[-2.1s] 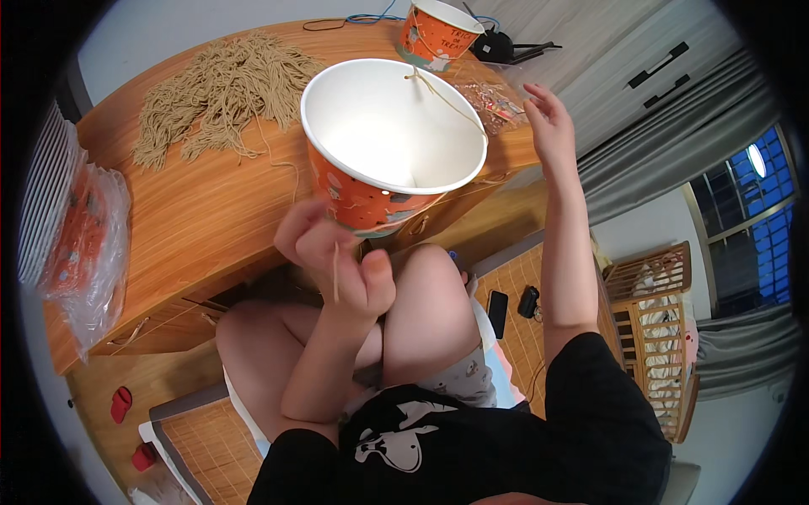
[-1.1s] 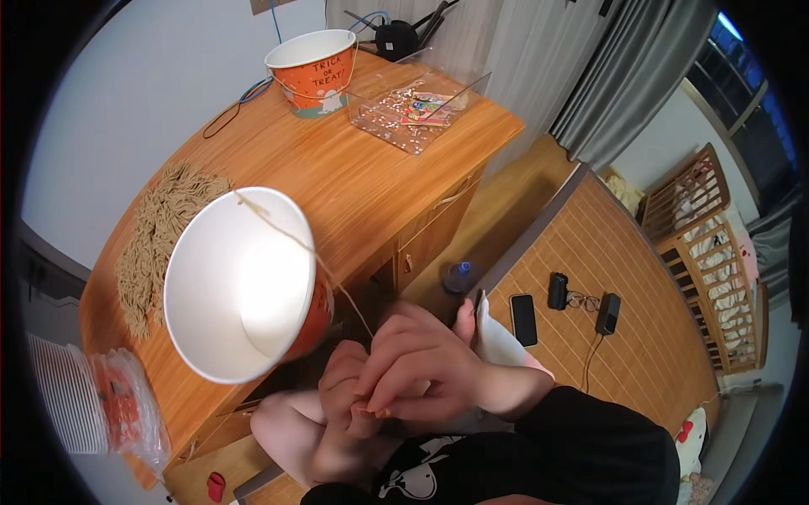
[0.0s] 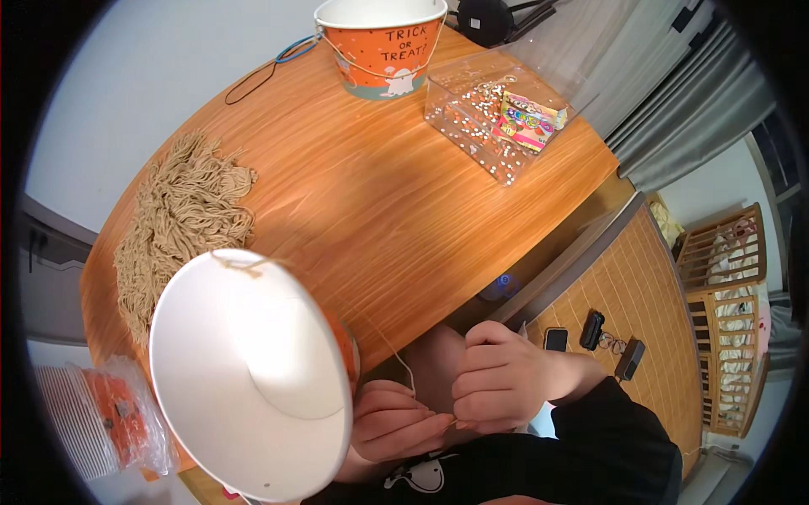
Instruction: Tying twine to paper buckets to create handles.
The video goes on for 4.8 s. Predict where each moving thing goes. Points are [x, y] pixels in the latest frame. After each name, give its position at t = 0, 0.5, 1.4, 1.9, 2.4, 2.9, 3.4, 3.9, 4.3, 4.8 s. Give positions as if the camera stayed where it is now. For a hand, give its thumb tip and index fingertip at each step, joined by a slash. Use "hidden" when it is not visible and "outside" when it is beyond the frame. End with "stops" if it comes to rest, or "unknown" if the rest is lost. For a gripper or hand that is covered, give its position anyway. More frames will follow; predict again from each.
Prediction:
orange paper bucket with white interior: [255, 374] [255, 374] [255, 374] [255, 374] [255, 374] [255, 374] [255, 374] [238, 385] [227, 402] [240, 455]
length of tan twine: [379, 333] [372, 410] [333, 458] [318, 470] [311, 461] [311, 459] [311, 453] [312, 453] [305, 444] [292, 483]
left hand: [448, 433]/[442, 424] [397, 457]/[385, 454] [354, 503]/outside [300, 478]/[287, 485] [292, 456]/[280, 467] [304, 455]/[292, 464] [301, 446]/[287, 456] [292, 440]/[282, 452] [295, 436]/[282, 446] [296, 482]/[286, 469]
right hand: [453, 419]/[463, 406] [417, 213]/[411, 217] [374, 113]/[386, 88] [524, 67]/[535, 59] [429, 182]/[448, 151] [384, 480]/[366, 497] [395, 473]/[383, 495] [280, 446]/[250, 432] [259, 453]/[245, 432] [342, 502]/outside

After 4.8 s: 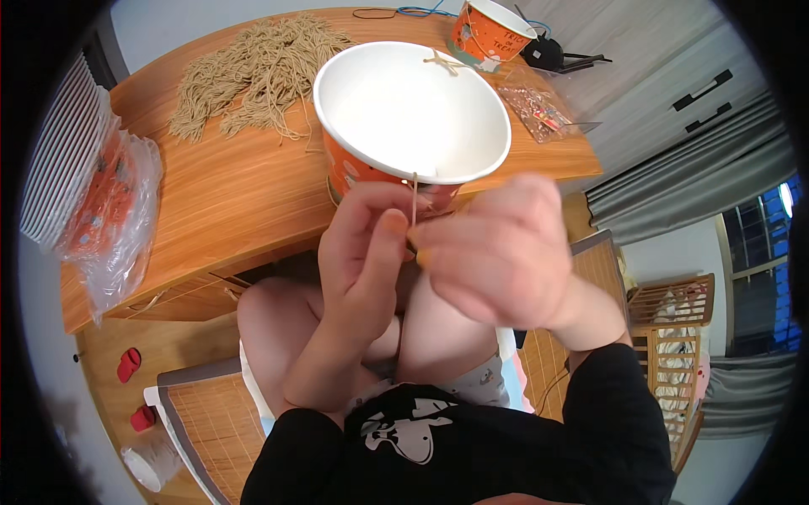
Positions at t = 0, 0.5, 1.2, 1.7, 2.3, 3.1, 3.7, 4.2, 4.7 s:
length of tan twine: [415, 205] [420, 202] [436, 215] [434, 223] [423, 204] [415, 193] [414, 206] [412, 197] [413, 196]
left hand: [406, 217]/[405, 198] [410, 222]/[412, 216] [424, 223]/[427, 202] [410, 217]/[414, 196] [416, 218]/[418, 196] [406, 214]/[398, 198] stops
right hand: [444, 253]/[426, 248] [402, 249]/[441, 230] [452, 244]/[497, 200] [417, 250]/[450, 227] [440, 228]/[449, 214] [435, 206]/[426, 183] [432, 217]/[411, 197] [435, 218]/[415, 195] [434, 204]/[425, 186]

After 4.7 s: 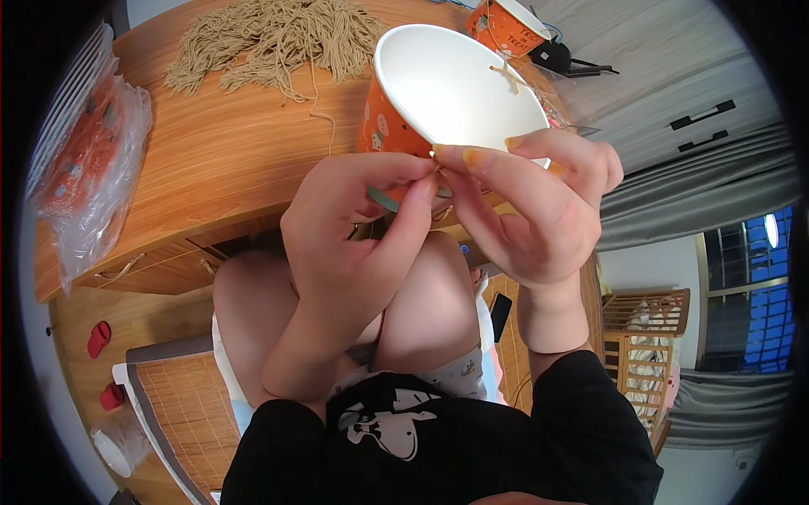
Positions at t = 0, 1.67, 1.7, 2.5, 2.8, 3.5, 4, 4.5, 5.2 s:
length of tan twine: [437, 167] [481, 185] [481, 186] [486, 185] [486, 192] [486, 197] [488, 200] [478, 196] [484, 191]
left hand: [420, 188]/[414, 171] [449, 202]/[453, 186] [451, 203]/[455, 185] [457, 214]/[463, 191] [451, 207]/[459, 185] [458, 212]/[463, 190] [456, 222]/[467, 201] [458, 210]/[461, 195] [458, 205]/[460, 192]
right hand: [457, 178]/[462, 154] [489, 194]/[544, 175] [491, 195]/[546, 179] [469, 207]/[544, 194] [482, 215]/[541, 198] [481, 221]/[530, 204] [488, 218]/[539, 202] [489, 217]/[548, 190] [489, 200]/[501, 184]

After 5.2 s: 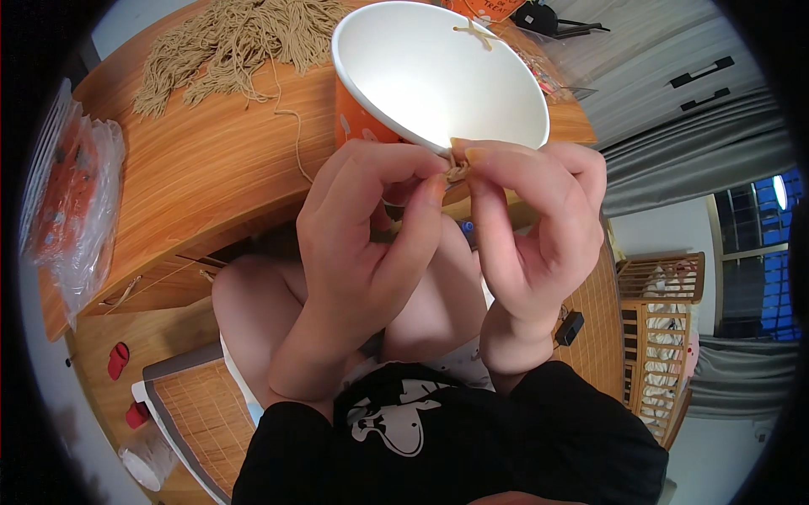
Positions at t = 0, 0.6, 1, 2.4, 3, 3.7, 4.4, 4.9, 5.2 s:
length of tan twine: [455, 169] [455, 174] [459, 175] [458, 174] [451, 178] [458, 181] [457, 182] [455, 186] [459, 190]
right hand: [463, 179]/[469, 160] [457, 177]/[495, 158] [454, 191]/[480, 167] [470, 180]/[535, 149] [462, 184]/[522, 146] [467, 176]/[528, 155] [471, 185]/[537, 163] [484, 186]/[534, 140] [478, 189]/[519, 147]

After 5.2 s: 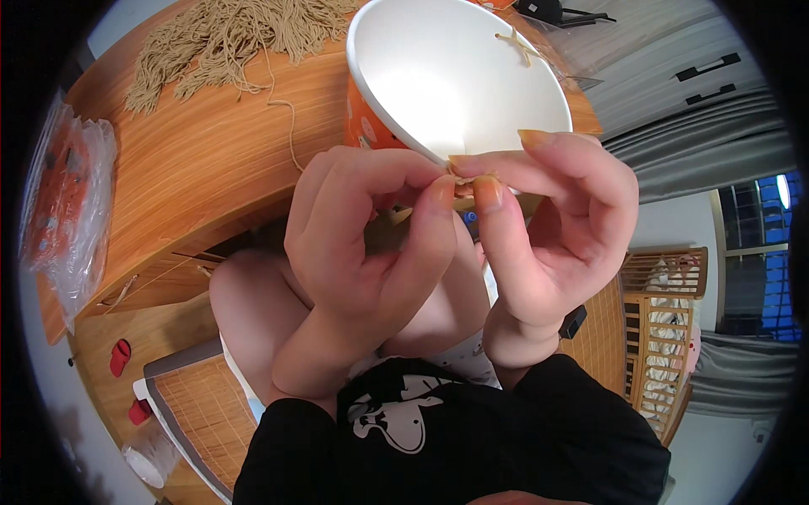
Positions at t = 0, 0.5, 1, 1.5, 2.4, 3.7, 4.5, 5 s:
length of tan twine: [464, 184] [459, 177] [481, 173] [460, 196] [472, 200] [476, 209] [475, 193] [468, 211]
left hand: [438, 188]/[426, 182] [423, 182]/[421, 172] [404, 173]/[433, 193] [427, 165]/[473, 170] [434, 157]/[474, 177] [445, 195]/[464, 196] [464, 198]/[483, 196] [444, 184]/[468, 191]
right hand: [485, 184]/[532, 138] [485, 181]/[482, 168] [484, 180]/[499, 167] [455, 212]/[469, 205] [473, 236]/[486, 230] [476, 215]/[534, 216] [469, 229]/[532, 217] [487, 235]/[540, 253]

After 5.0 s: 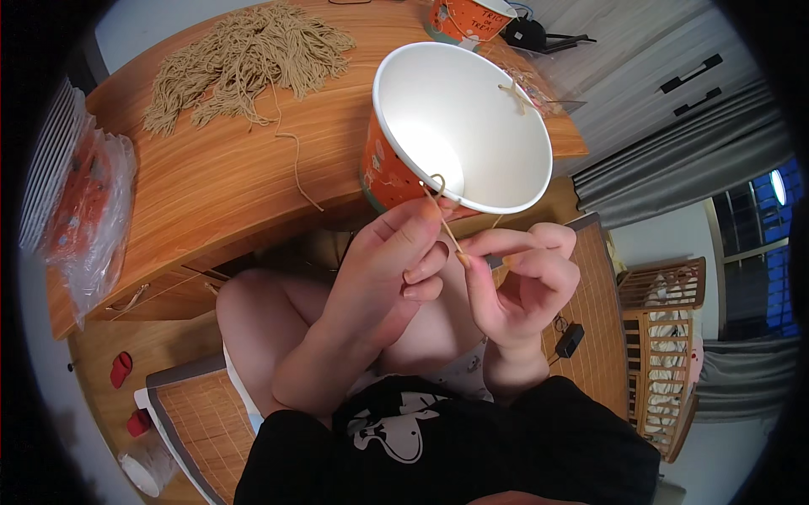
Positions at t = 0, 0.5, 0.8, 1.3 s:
length of tan twine: [446, 227] [464, 225] [449, 212] [424, 196]
left hand: [425, 204]/[446, 211] [413, 199]/[437, 205] [420, 201]/[429, 197] [421, 207]/[411, 204]
right hand: [466, 250]/[509, 260] [496, 234]/[518, 221] [519, 192]/[526, 172] [521, 143]/[511, 129]

